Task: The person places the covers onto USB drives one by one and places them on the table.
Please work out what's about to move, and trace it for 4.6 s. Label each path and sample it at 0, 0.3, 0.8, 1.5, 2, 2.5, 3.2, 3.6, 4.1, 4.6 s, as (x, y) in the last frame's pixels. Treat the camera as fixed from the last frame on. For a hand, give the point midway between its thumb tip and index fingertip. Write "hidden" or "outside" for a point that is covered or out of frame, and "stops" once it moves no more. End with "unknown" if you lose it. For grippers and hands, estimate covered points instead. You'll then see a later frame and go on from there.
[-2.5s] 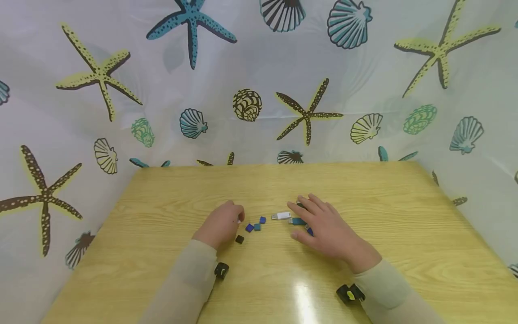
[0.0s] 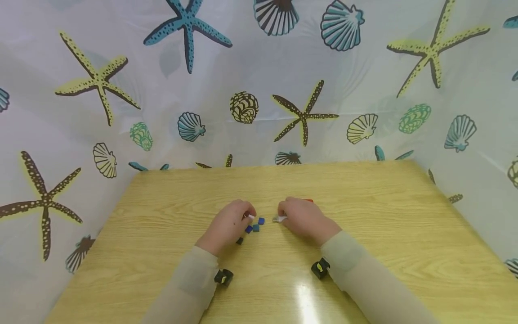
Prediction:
white USB cap: (251, 217) (254, 216) (256, 214) (257, 209) (256, 205) (257, 206) (259, 207) (260, 207) stops
white USB drive: (281, 219) (283, 218) (286, 214) (276, 204) (274, 205) (274, 206) stops
left hand: (256, 214) (259, 214) (260, 212) (262, 207) (260, 203) (260, 206) (262, 206) (264, 207) stops
right hand: (282, 216) (284, 217) (286, 211) (275, 204) (273, 204) (273, 205) (272, 206) stops

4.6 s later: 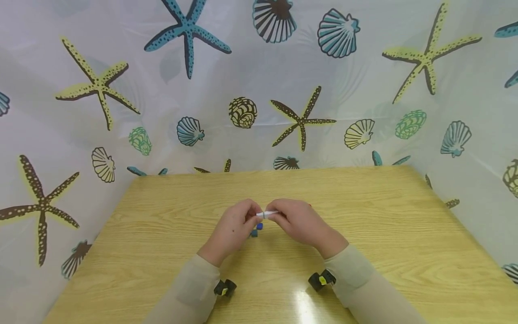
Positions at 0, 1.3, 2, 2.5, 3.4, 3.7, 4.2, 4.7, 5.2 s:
white USB cap: (261, 214) (262, 215) (268, 218) (272, 227) stops
white USB drive: (270, 213) (271, 213) (277, 218) (279, 227) stops
dark blue USB cap: (247, 234) (247, 234) (247, 234) (247, 234) (247, 234) (248, 232) (247, 233) (248, 219) (249, 219)
left hand: (263, 214) (262, 214) (261, 214) (261, 214) (249, 221) (251, 228) (248, 231) (253, 218) (252, 217)
right hand: (269, 213) (269, 213) (276, 217) (280, 224) (280, 216) (280, 216) (281, 212) (291, 203) (299, 203)

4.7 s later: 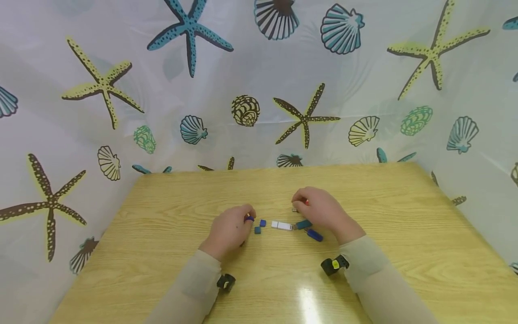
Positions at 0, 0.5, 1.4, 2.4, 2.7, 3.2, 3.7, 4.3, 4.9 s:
dark blue USB cap: (250, 218) (251, 218) (253, 217) (252, 217) (253, 216) (254, 216) (256, 217) (261, 219) (264, 222)
dark blue USB drive: hidden (311, 218) (311, 218) (309, 217) (309, 217) (307, 211) (294, 210) (279, 217) (275, 222)
left hand: (255, 216) (254, 216) (256, 215) (256, 215) (256, 215) (257, 215) (259, 215) (265, 218) (268, 220)
right hand: (293, 202) (302, 202) (308, 206) (311, 213) (312, 215) (310, 210) (295, 209) (281, 215) (278, 221)

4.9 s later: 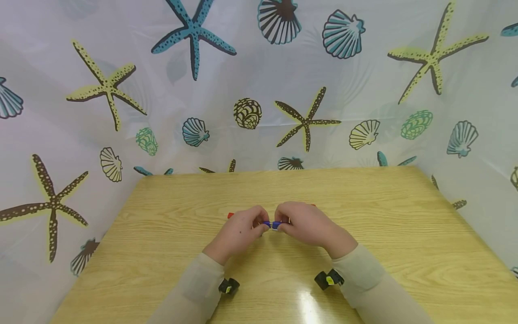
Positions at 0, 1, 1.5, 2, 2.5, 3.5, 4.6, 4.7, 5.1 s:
dark blue USB cap: (266, 223) (268, 224) (268, 223) (268, 223) (280, 217) (296, 219) stops
dark blue USB drive: (277, 224) (276, 225) (275, 223) (275, 225) (286, 219) (301, 220) stops
left hand: (269, 222) (272, 222) (274, 223) (272, 223) (266, 218) (264, 220) (245, 236) (246, 239) (248, 240)
right hand: (279, 223) (278, 223) (277, 223) (276, 224) (287, 217) (301, 215) (296, 212) stops

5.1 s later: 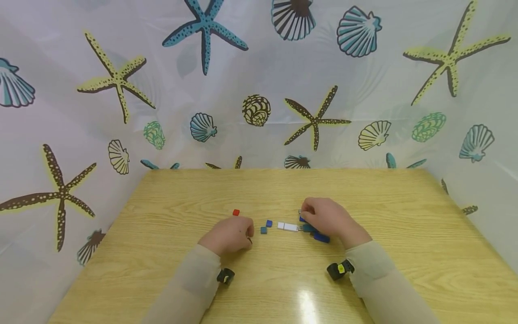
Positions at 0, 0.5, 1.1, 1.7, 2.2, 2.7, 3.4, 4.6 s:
black USB cap: (249, 239) (250, 233) (253, 218) (255, 214) (256, 214) stops
left hand: (253, 238) (252, 230) (258, 218) (261, 214) (260, 211) (261, 213) (259, 212) (263, 214)
right hand: (302, 213) (302, 212) (302, 212) (302, 212) (306, 207) (308, 207) (312, 210) (300, 206)

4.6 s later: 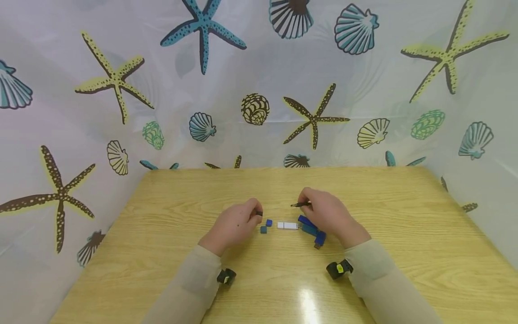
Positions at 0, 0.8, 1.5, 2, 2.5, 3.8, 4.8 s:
black USB cap: (259, 213) (262, 215) (267, 216) (272, 219) (273, 218) (301, 210) (302, 214)
black USB drive: (303, 204) (287, 211) (281, 216) (281, 219) (281, 218) (307, 211) (307, 218)
left hand: (263, 213) (266, 214) (272, 216) (275, 219) (276, 220) (269, 215) (273, 222)
right hand: (300, 204) (286, 211) (279, 216) (279, 219) (279, 218) (306, 209) (304, 208)

